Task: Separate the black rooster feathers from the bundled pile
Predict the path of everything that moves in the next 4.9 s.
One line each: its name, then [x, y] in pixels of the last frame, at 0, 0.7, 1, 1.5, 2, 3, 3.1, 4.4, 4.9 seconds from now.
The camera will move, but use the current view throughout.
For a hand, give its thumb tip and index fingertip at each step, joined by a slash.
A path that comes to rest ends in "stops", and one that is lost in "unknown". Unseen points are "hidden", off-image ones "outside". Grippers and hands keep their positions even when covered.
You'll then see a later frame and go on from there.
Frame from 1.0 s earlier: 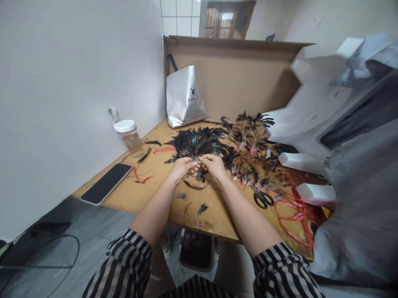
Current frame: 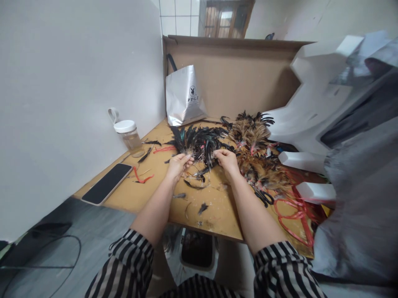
bunch of black rooster feathers: [183, 142] [176, 140] [169, 140] [169, 138] [173, 138] [188, 144] [189, 144] [184, 140] [186, 143]
left hand: [191, 156]/[192, 159] [183, 153]/[183, 154] [178, 151]/[178, 152] [177, 151]/[178, 152] [181, 152]/[182, 153] [190, 159]/[192, 162] [191, 160]/[192, 163] [189, 156]/[190, 158] [191, 158]/[192, 161]
right hand: [214, 152]/[214, 154] [208, 160]/[206, 158] [202, 159]/[199, 156] [191, 159]/[190, 160] [193, 159]/[192, 160] [200, 157]/[200, 159] [200, 156]/[200, 158] [191, 154]/[192, 156] [192, 154]/[192, 156]

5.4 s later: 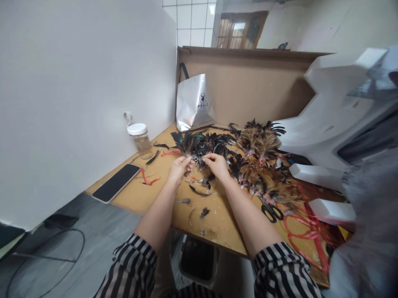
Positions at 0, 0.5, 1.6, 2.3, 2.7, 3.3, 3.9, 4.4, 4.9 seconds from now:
bunch of black rooster feathers: [185, 144] [184, 144] [194, 149] [193, 148] [195, 149] [158, 139] [160, 140] [184, 143] [173, 143]
left hand: [192, 158]/[193, 162] [190, 158]/[191, 160] [197, 164]/[197, 167] [196, 163]/[197, 164] [198, 164]/[198, 167] [171, 151]/[173, 153] [171, 151]/[174, 153] [190, 159]/[192, 159] [184, 156]/[184, 155]
right hand: [204, 159]/[202, 159] [203, 167]/[200, 167] [206, 161]/[203, 156] [200, 160]/[200, 161] [199, 160]/[200, 162] [190, 162]/[189, 163] [191, 160]/[190, 162] [204, 166]/[202, 165] [202, 157]/[202, 157]

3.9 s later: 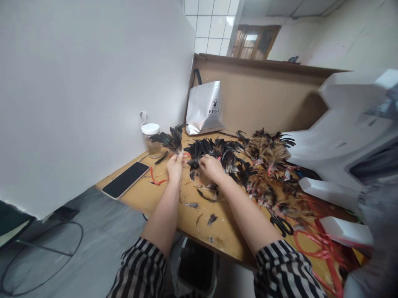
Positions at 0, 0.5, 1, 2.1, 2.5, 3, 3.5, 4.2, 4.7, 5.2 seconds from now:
bunch of black rooster feathers: [172, 142] [196, 146] [185, 145] [203, 151] [202, 151] [205, 153] [178, 144] [178, 144] [199, 151] [203, 153]
left hand: [183, 153]/[185, 155] [202, 163]/[202, 163] [195, 159]/[195, 159] [207, 168]/[207, 169] [205, 167]/[203, 169] [205, 169]/[204, 171] [187, 157]/[186, 157] [187, 157]/[187, 157] [202, 165]/[201, 167] [206, 168]/[206, 169]
right hand: [202, 164]/[200, 165] [214, 171]/[212, 170] [214, 162]/[213, 162] [208, 164]/[210, 168] [216, 157]/[214, 156] [214, 159]/[213, 160] [212, 181]/[210, 184] [197, 176]/[197, 177] [211, 164]/[209, 164] [211, 164]/[209, 164]

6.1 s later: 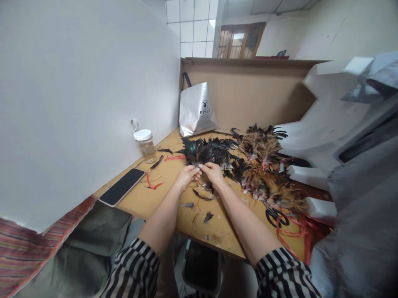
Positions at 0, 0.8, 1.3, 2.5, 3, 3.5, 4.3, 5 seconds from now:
bunch of black rooster feathers: [197, 153] [197, 153] [198, 152] [192, 152] [183, 150] [193, 153] [193, 152] [197, 154]
red plastic string strip: [150, 186] [150, 186] [150, 186] hidden [180, 164] [200, 164] [202, 167] [202, 171]
left hand: [201, 169]/[201, 171] [203, 171]/[203, 174] [203, 171]/[202, 175] [194, 167]/[195, 172] [189, 163]/[191, 165] [195, 167]/[197, 166] [198, 168]/[199, 169] [201, 170]/[202, 171]

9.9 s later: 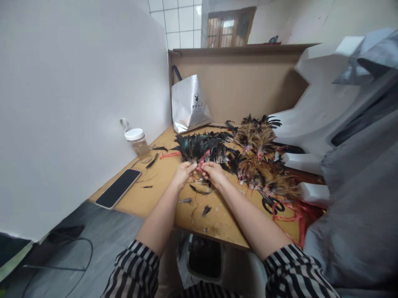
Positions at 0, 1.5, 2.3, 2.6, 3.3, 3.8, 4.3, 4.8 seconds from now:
red plastic string strip: [200, 166] [200, 166] [198, 171] [199, 170] [199, 169] [202, 173] [202, 175] [206, 169]
right hand: [200, 167]/[201, 167] [199, 168]/[203, 168] [201, 167]/[202, 169] [202, 169]/[203, 171] [204, 172]/[205, 173] [205, 165]/[207, 165] [206, 165]/[210, 165] [211, 160]/[212, 159]

